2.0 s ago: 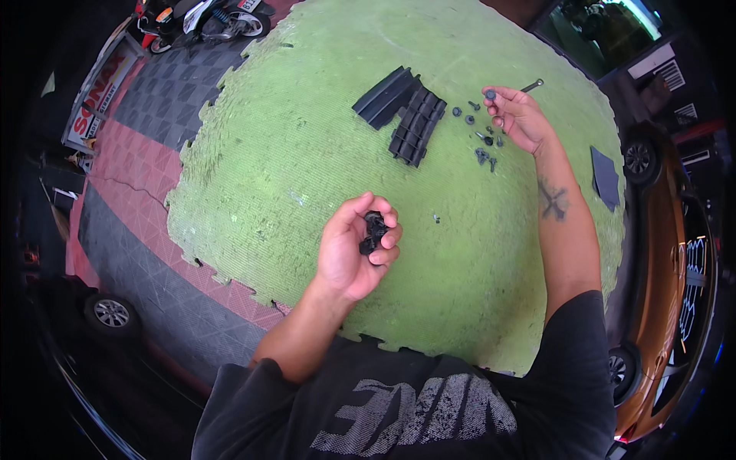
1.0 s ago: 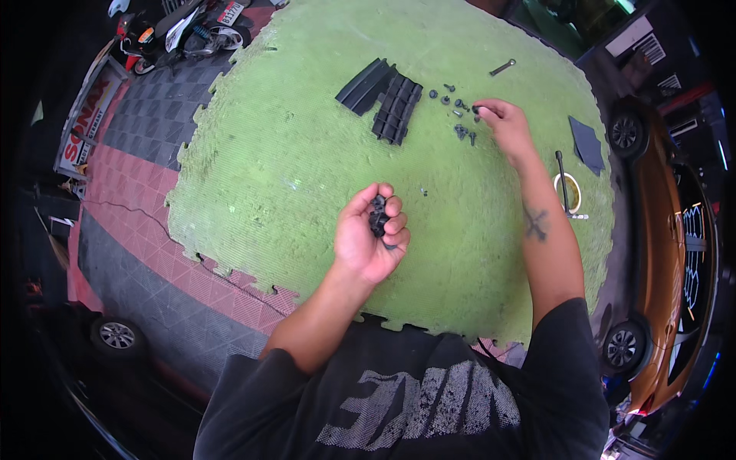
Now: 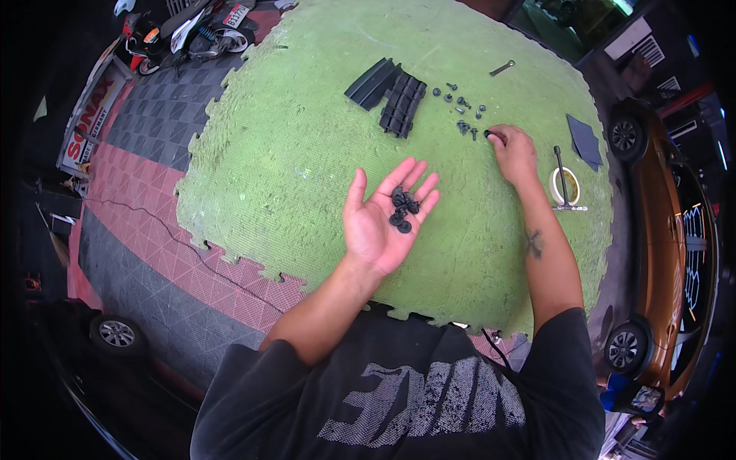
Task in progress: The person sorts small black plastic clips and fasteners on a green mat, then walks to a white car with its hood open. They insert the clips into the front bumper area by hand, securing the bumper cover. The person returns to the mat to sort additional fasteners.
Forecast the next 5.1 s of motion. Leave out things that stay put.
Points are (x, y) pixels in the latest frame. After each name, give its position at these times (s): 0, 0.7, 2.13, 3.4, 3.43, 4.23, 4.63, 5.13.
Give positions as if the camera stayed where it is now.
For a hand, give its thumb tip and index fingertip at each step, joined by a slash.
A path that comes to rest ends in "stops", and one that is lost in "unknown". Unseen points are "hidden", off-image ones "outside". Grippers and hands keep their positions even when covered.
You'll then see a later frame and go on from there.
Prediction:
handful of black plastic clips: (403, 209) (409, 208) (420, 207) (408, 224) (409, 224) (385, 210) (298, 206) (350, 218)
black plastic push clip: hidden hidden (467, 205) (496, 225) (498, 224) (463, 224) (387, 197) (419, 208)
left hand: (359, 169)/(415, 159) (365, 167)/(420, 159) (383, 169)/(435, 162) (403, 186)/(438, 167) (406, 188)/(441, 167) (379, 162)/(396, 178) (274, 171)/(295, 174) (323, 171)/(353, 183)
right hand: (492, 137)/(493, 131) (512, 149)/(514, 138) (476, 209)/(463, 194) (511, 222)/(499, 203) (512, 222)/(501, 203) (475, 215)/(468, 206) (387, 192)/(393, 174) (412, 221)/(406, 204)

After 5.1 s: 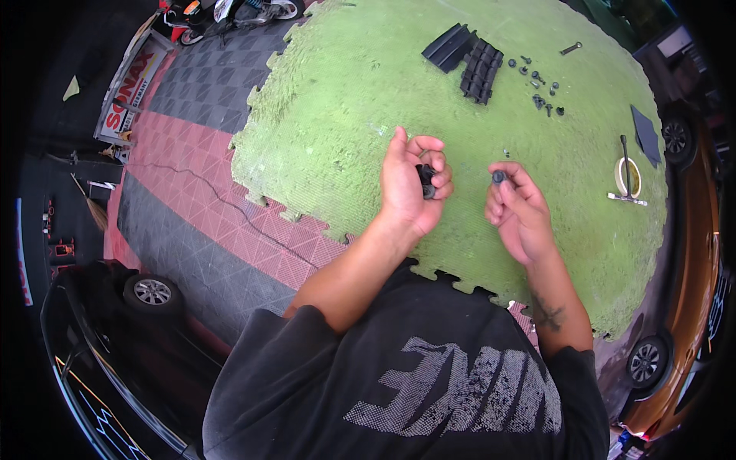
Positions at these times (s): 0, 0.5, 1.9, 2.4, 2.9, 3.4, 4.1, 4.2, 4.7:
handful of black plastic clips: (425, 181) (455, 185) (479, 167) (485, 168) (485, 171) (482, 175) (475, 183) (476, 183) (483, 191)
black plastic push clip: (498, 177) (503, 189) (505, 180) (522, 175) (538, 165) (542, 174) (531, 190) stops
left hand: (399, 130)/(432, 144) (429, 129)/(469, 151) (420, 124)/(489, 118) (429, 124)/(496, 120) (431, 123)/(499, 117) (436, 124)/(502, 120) (461, 133)/(499, 139) (455, 131)/(499, 141) (455, 131)/(511, 153)
right hand: (491, 190)/(484, 172) (511, 197)/(493, 175) (508, 182)/(503, 172) (526, 178)/(516, 166) (545, 171)/(537, 158) (549, 178)/(540, 166) (534, 198)/(533, 188) (536, 196)/(535, 186) (529, 201)/(531, 189)

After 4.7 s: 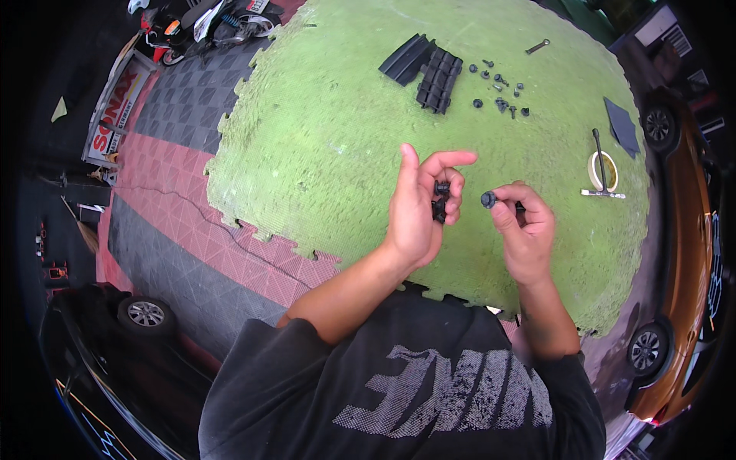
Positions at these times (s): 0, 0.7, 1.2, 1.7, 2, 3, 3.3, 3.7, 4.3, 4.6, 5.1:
handful of black plastic clips: (440, 201) (401, 194) (447, 201) (413, 198) (408, 190) (406, 188) (404, 186) (403, 186) (403, 185) (408, 184) (397, 194)
small dark round-head fastener: hidden (520, 86) (520, 86) (520, 86) (520, 87) (514, 71) (510, 66) (503, 58) stops
black plastic push clip: hidden (484, 75) (484, 75) (484, 75) (484, 75) (484, 75) (484, 75) (511, 60) (512, 88) (511, 106) (509, 139)
left hand: (406, 145)/(468, 161) (398, 155)/(412, 164) (438, 162)/(453, 182) (409, 156)/(415, 185) (406, 153)/(409, 177) (406, 152)/(408, 177) (402, 150)/(405, 175) (403, 149)/(404, 173) (402, 150)/(406, 174) (407, 148)/(408, 172) (400, 153)/(398, 179)
right hand: (490, 207)/(491, 195) (533, 116)/(535, 105) (460, 195)/(462, 176) (529, 87)/(530, 81) (510, 91)/(512, 88) (516, 75)/(512, 66) (488, 77)/(487, 68) (515, 60)/(506, 63) (512, 67)/(508, 65) (518, 96)/(511, 84) (498, 150)/(502, 114)

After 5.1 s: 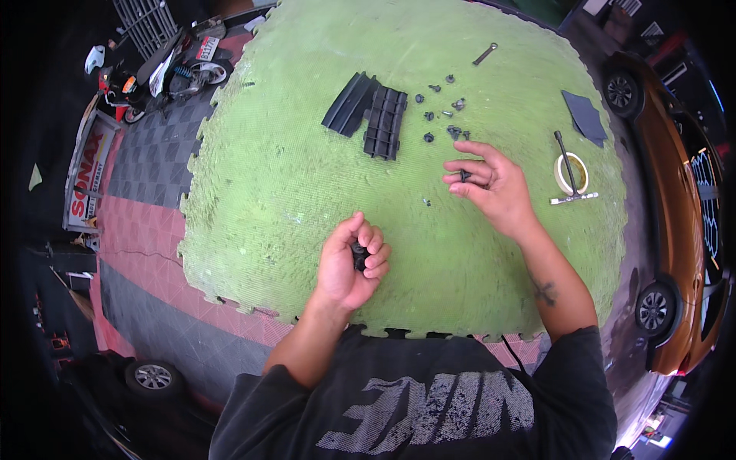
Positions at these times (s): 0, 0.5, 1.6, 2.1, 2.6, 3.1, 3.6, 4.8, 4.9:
handful of black plastic clips: (360, 255) hidden (423, 291) (431, 265) (436, 273) (430, 299) (458, 351) (600, 440) (608, 438)
black plastic push clip: (465, 175) (477, 229) (459, 299) (470, 256) (477, 266) (468, 302) (482, 368) (594, 452) (601, 451)
left hand: (355, 213)/(359, 241) (420, 240)/(435, 252) (453, 300)/(459, 292) (459, 264)/(465, 251) (467, 274)/(472, 257) (456, 309)/(461, 294) (472, 374)/(484, 360) (589, 450)/(592, 449) (598, 448)/(601, 447)
right hand: (455, 187)/(454, 146) (460, 245)/(463, 195) (462, 299)/(455, 287) (472, 266)/(480, 256) (477, 272)/(485, 265) (472, 315)/(477, 308) (477, 402)/(488, 385) (590, 454)/(590, 453) (598, 451)/(598, 450)

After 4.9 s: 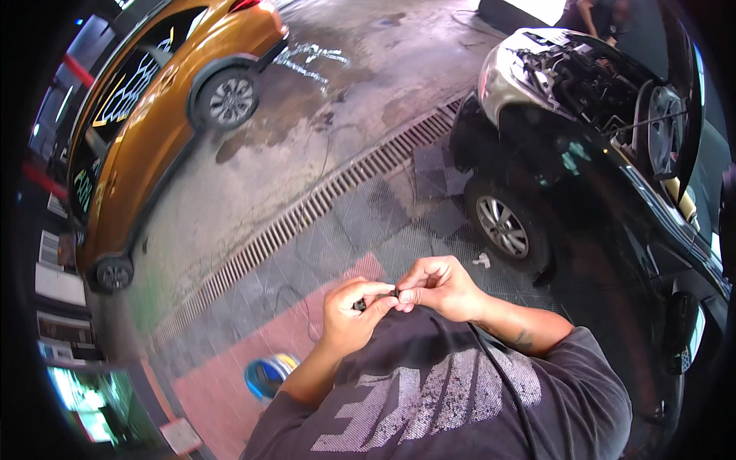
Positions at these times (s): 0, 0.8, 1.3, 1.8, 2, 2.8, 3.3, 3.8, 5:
black plastic push clip: (397, 292) (406, 56) (406, 13) (427, 3) (438, 5) (509, 51) (509, 49) (513, 53) hidden
left hand: (395, 300)/(389, 287) (364, 49)/(367, 40) (402, 17)/(409, 10) (424, 2)/outside (434, 3)/(439, 1) (525, 48)/(532, 50) (530, 58)/(531, 58) (530, 59)/(533, 60) (548, 61)/(548, 64)
right hand: (402, 296)/(401, 293) (368, 44)/(371, 46) (405, 14)/(409, 14) (427, 3)/(430, 6) (437, 7)/(440, 9) (505, 49)/(510, 53) (506, 48)/(511, 49) (510, 51)/(514, 53) (531, 53)/(533, 54)

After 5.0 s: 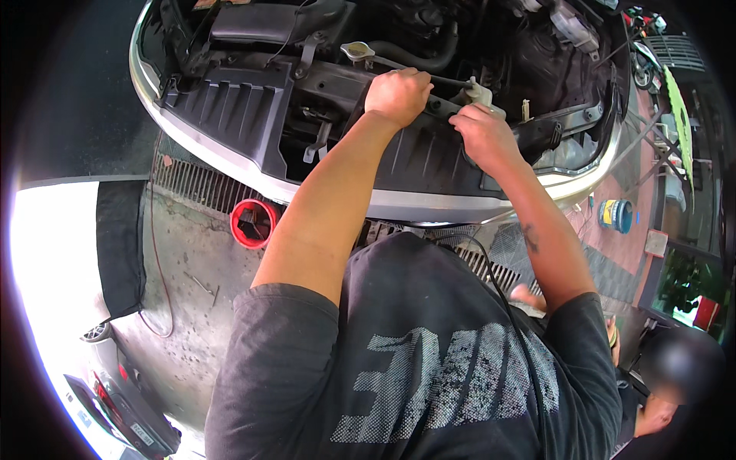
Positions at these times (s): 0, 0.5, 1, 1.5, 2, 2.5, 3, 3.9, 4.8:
handful of black plastic clips: hidden hidden hidden (418, 209) (421, 214) (419, 248) (409, 254) (391, 301) (404, 291)
black plastic push clip: hidden hidden hidden hidden (451, 241) (465, 243) (454, 256) (421, 314) (442, 296)
left hand: (430, 88)/(421, 87) (431, 82)/(421, 82) (420, 69)/(424, 82) (405, 163)/(442, 170) (408, 166)/(442, 179) (452, 250)/(457, 244) (446, 265)/(444, 257) (411, 319)/(414, 311) (433, 298)/(431, 290)
right hand: (461, 129)/(454, 123) (460, 134)/(453, 120) (520, 220)/(529, 197) (456, 243)/(471, 225) (451, 248)/(449, 234) (463, 249)/(468, 237) (456, 264)/(461, 249) (423, 324)/(422, 312) (447, 304)/(451, 292)

